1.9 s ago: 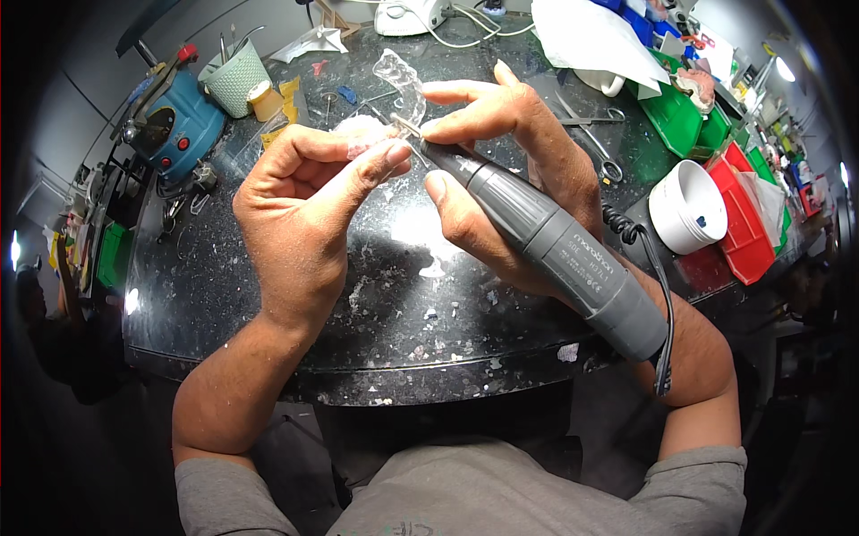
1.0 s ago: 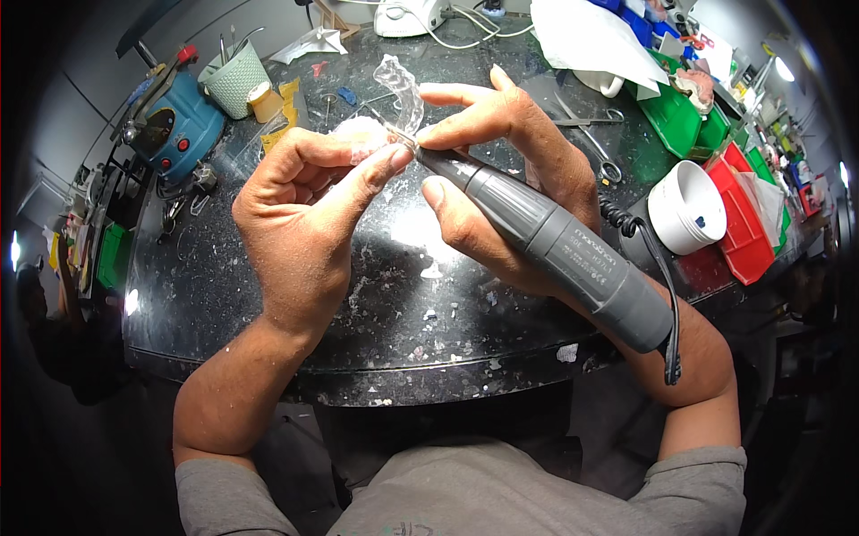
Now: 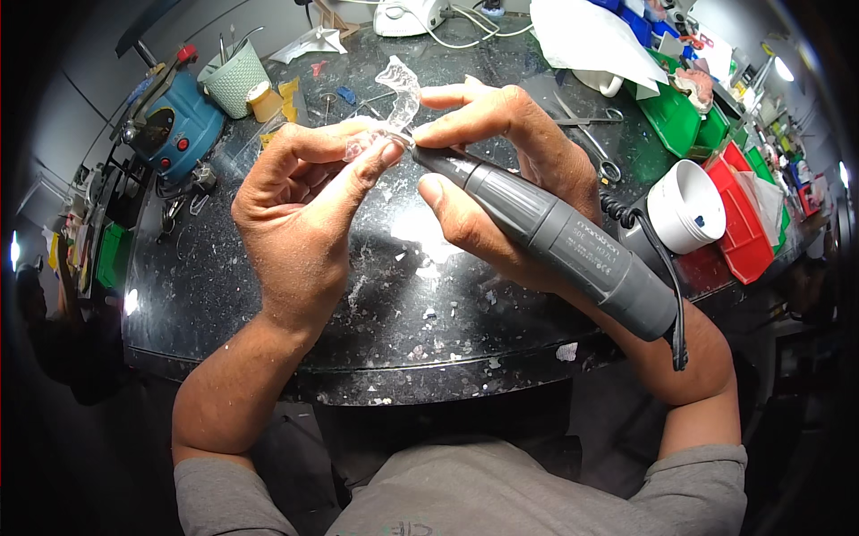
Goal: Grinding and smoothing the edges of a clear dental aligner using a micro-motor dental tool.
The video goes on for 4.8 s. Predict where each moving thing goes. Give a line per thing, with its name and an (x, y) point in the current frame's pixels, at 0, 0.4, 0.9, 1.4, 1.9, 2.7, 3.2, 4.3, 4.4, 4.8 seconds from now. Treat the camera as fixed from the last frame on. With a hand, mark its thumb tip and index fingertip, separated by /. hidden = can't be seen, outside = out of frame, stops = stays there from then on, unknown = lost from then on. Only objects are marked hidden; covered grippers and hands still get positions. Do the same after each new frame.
clear dental aligner: (401, 113) (402, 117) (398, 122) (398, 120) (418, 114) (397, 131) (390, 132) (378, 136) stops
grey micro-motor handpiece: (550, 230) (533, 239) (523, 256) (529, 260) (532, 248) (531, 260) (529, 267) (555, 234) (551, 243) (543, 250)
left hand: (382, 157)/(363, 150) (378, 160)/(359, 152) (381, 166)/(361, 154) (380, 163)/(358, 152) (388, 166)/(365, 153) (380, 171)/(371, 137) (378, 166)/(367, 135) (386, 158)/(369, 119) stops
right hand: (448, 185)/(436, 137) (433, 202)/(417, 149) (431, 216)/(411, 159) (433, 219)/(418, 156) (430, 201)/(424, 148) (421, 228)/(398, 181) (428, 221)/(404, 181) (445, 201)/(432, 149) (442, 210)/(425, 156) (422, 225)/(419, 170)

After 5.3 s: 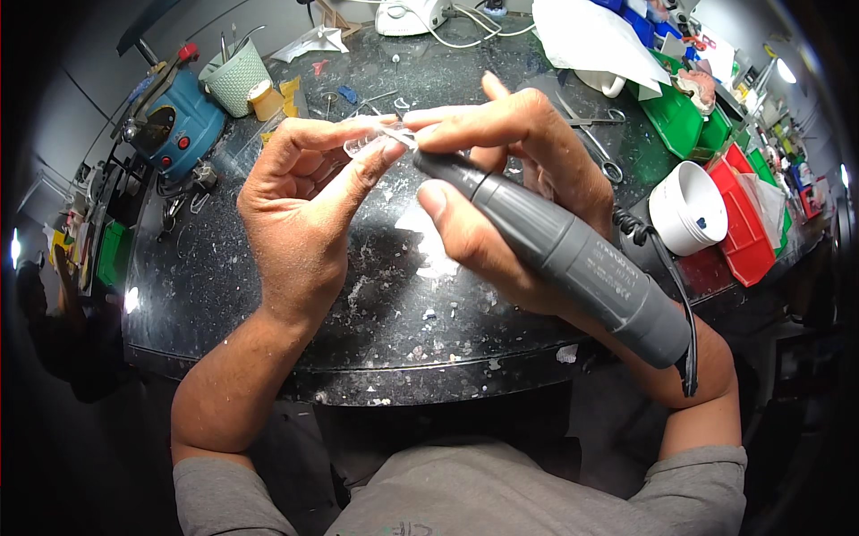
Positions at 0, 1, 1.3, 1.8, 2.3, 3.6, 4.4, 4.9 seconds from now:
clear dental aligner: (378, 137) (381, 132) (379, 132) (401, 138) (401, 127) (404, 139) stops
grey micro-motor handpiece: (558, 244) (533, 272) (529, 275) (556, 187) (559, 172) (544, 251) (556, 259) (550, 253)
left hand: (383, 154)/(367, 134) (372, 153)/(356, 124) (370, 156)/(352, 124) (379, 160)/(356, 122) (365, 136)/(373, 95) (401, 164)/(393, 104) (402, 169)/(396, 115) (401, 173)/(398, 117)
right hand: (429, 213)/(429, 158) (432, 221)/(411, 167) (415, 228)/(393, 191) (440, 144)/(443, 99) (435, 155)/(433, 115) (433, 193)/(442, 150) (450, 190)/(455, 145) (448, 193)/(450, 146)

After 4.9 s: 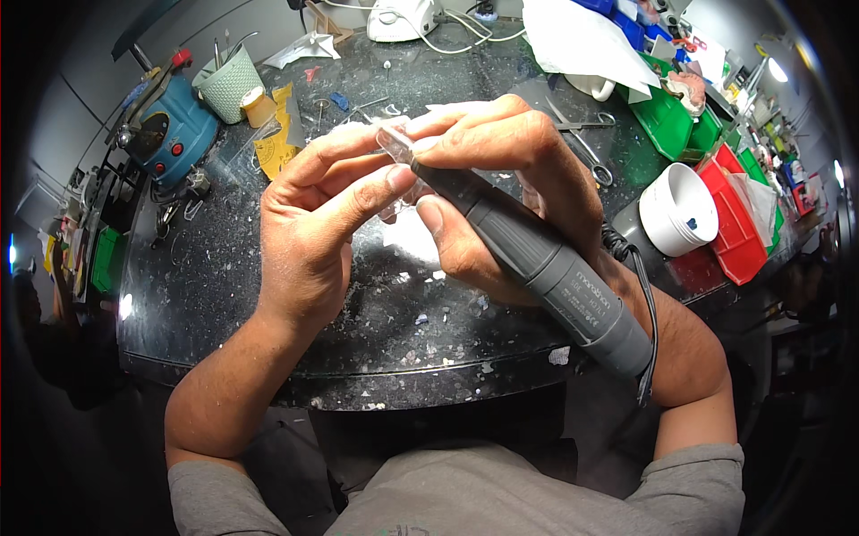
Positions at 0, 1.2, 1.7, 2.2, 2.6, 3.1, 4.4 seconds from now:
clear dental aligner: (400, 150) (422, 168) (420, 149) (400, 124) (402, 111) (404, 110) (396, 119)
grey micro-motor handpiece: (540, 257) (575, 159) (590, 165) (562, 183) (568, 185) (567, 191) (552, 242)
left hand: (392, 180)/(388, 124) (377, 155)/(393, 129) (355, 138)/(380, 128) (340, 135)/(358, 112) (339, 134)/(357, 111) (339, 132)/(359, 113) (352, 143)/(352, 122)
right hand: (438, 200)/(440, 153) (452, 117)/(460, 82) (469, 103)/(474, 65) (457, 150)/(444, 109) (461, 153)/(449, 112) (461, 155)/(450, 109) (452, 187)/(442, 133)

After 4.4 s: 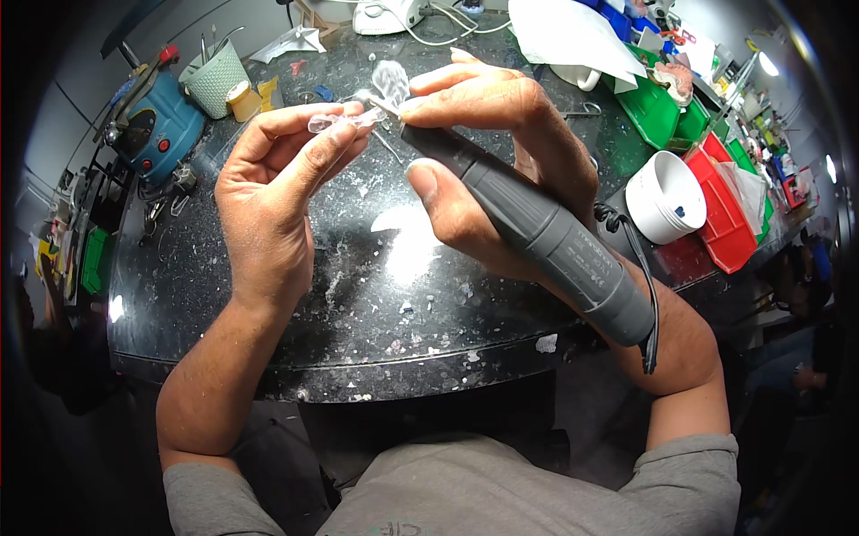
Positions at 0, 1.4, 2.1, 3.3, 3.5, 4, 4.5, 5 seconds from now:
clear dental aligner: (377, 107) (374, 96) (371, 94) (359, 101) (361, 98) (359, 98) (357, 93) (365, 95)
grey micro-motor handpiece: (534, 225) (500, 241) (484, 246) (486, 243) (486, 246) (479, 247) (480, 254) (516, 228)
left hand: (334, 131)/(334, 111) (358, 148)/(332, 134) (353, 145)/(332, 129) (357, 149)/(337, 138) (354, 148)/(334, 137) (354, 145)/(332, 137) (353, 142)/(326, 133) (352, 140)/(324, 127)
right hand: (433, 172)/(420, 116) (397, 189)/(398, 138) (390, 201)/(371, 143) (395, 194)/(373, 135) (390, 199)/(367, 143) (391, 200)/(364, 142) (383, 206)/(373, 145) (414, 181)/(398, 126)

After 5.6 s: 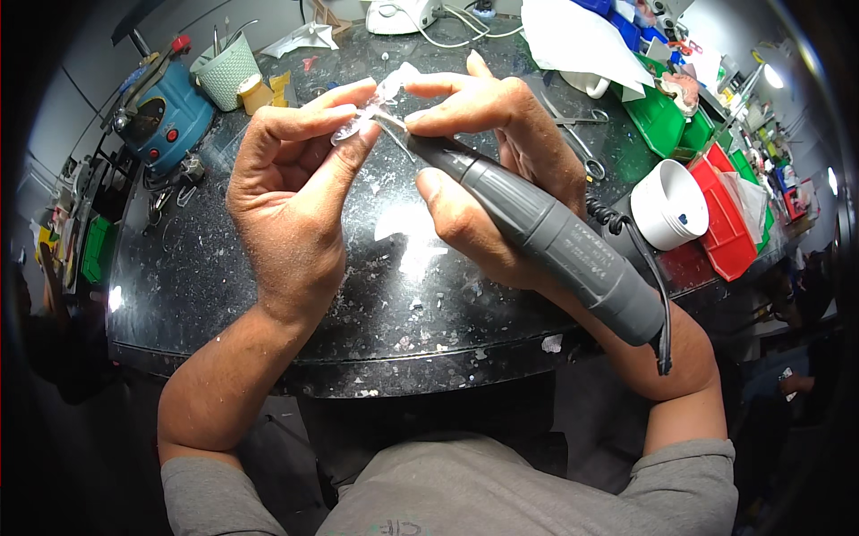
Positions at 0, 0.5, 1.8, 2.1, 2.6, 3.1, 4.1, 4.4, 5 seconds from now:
clear dental aligner: (378, 99) (390, 91) (388, 82) (390, 85) (380, 87) (431, 121) (410, 130) (400, 125) (427, 160)
grey micro-motor handpiece: (542, 228) (537, 227) (515, 251) (521, 241) (496, 251) (577, 151) (560, 167) stops
left hand: (368, 137)/(343, 123) (374, 141)/(346, 121) (373, 140)/(342, 123) (373, 139)/(348, 122) (377, 137)/(348, 122) (408, 157)/(395, 138) (403, 146)/(396, 153) (399, 144)/(395, 101) (401, 148)/(407, 119)
right hand: (444, 184)/(420, 127) (440, 185)/(420, 122) (427, 188)/(410, 129) (429, 191)/(411, 126) (406, 212)/(404, 129) (457, 108)/(463, 63) (439, 138)/(438, 83) (433, 144)/(432, 98) (435, 141)/(430, 98)

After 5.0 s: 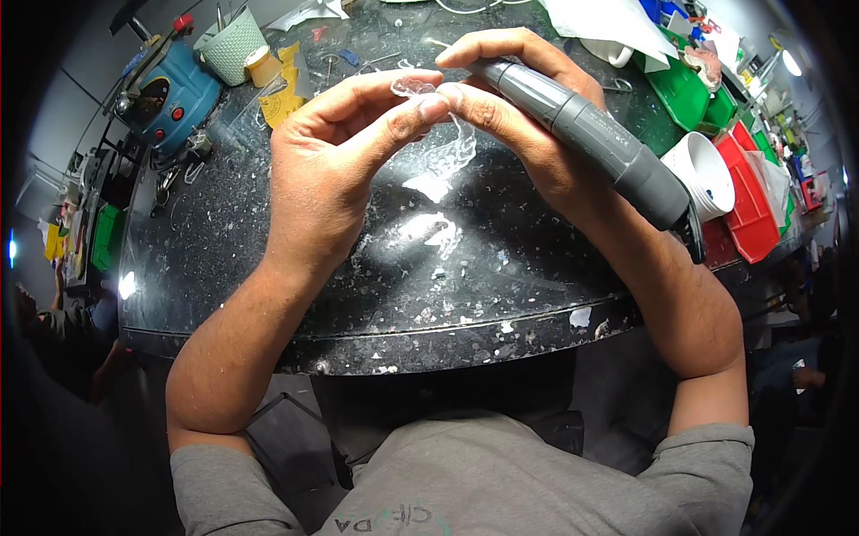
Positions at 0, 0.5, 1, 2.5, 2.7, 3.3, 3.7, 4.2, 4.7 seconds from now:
clear dental aligner: (451, 118) (387, 90) (381, 92) (439, 72) (444, 68) (453, 63) (428, 54) stops
grey micro-motor handpiece: (588, 134) (570, 190) (535, 206) (604, 120) (608, 118) (605, 119) (595, 136) (580, 159) (587, 156)
left hand: (424, 105)/(429, 76) (410, 102)/(390, 71) (394, 101)/(380, 76) (361, 82)/(405, 72) (365, 85)/(408, 72) (356, 83)/(411, 74) (339, 81)/(401, 69) (345, 83)/(402, 68) (346, 83)/(407, 63)
right hand: (460, 99)/(453, 55) (455, 128)/(458, 56) (404, 168)/(421, 97) (469, 76)/(484, 26) (467, 78)/(482, 32) (482, 78)/(500, 31) unknown

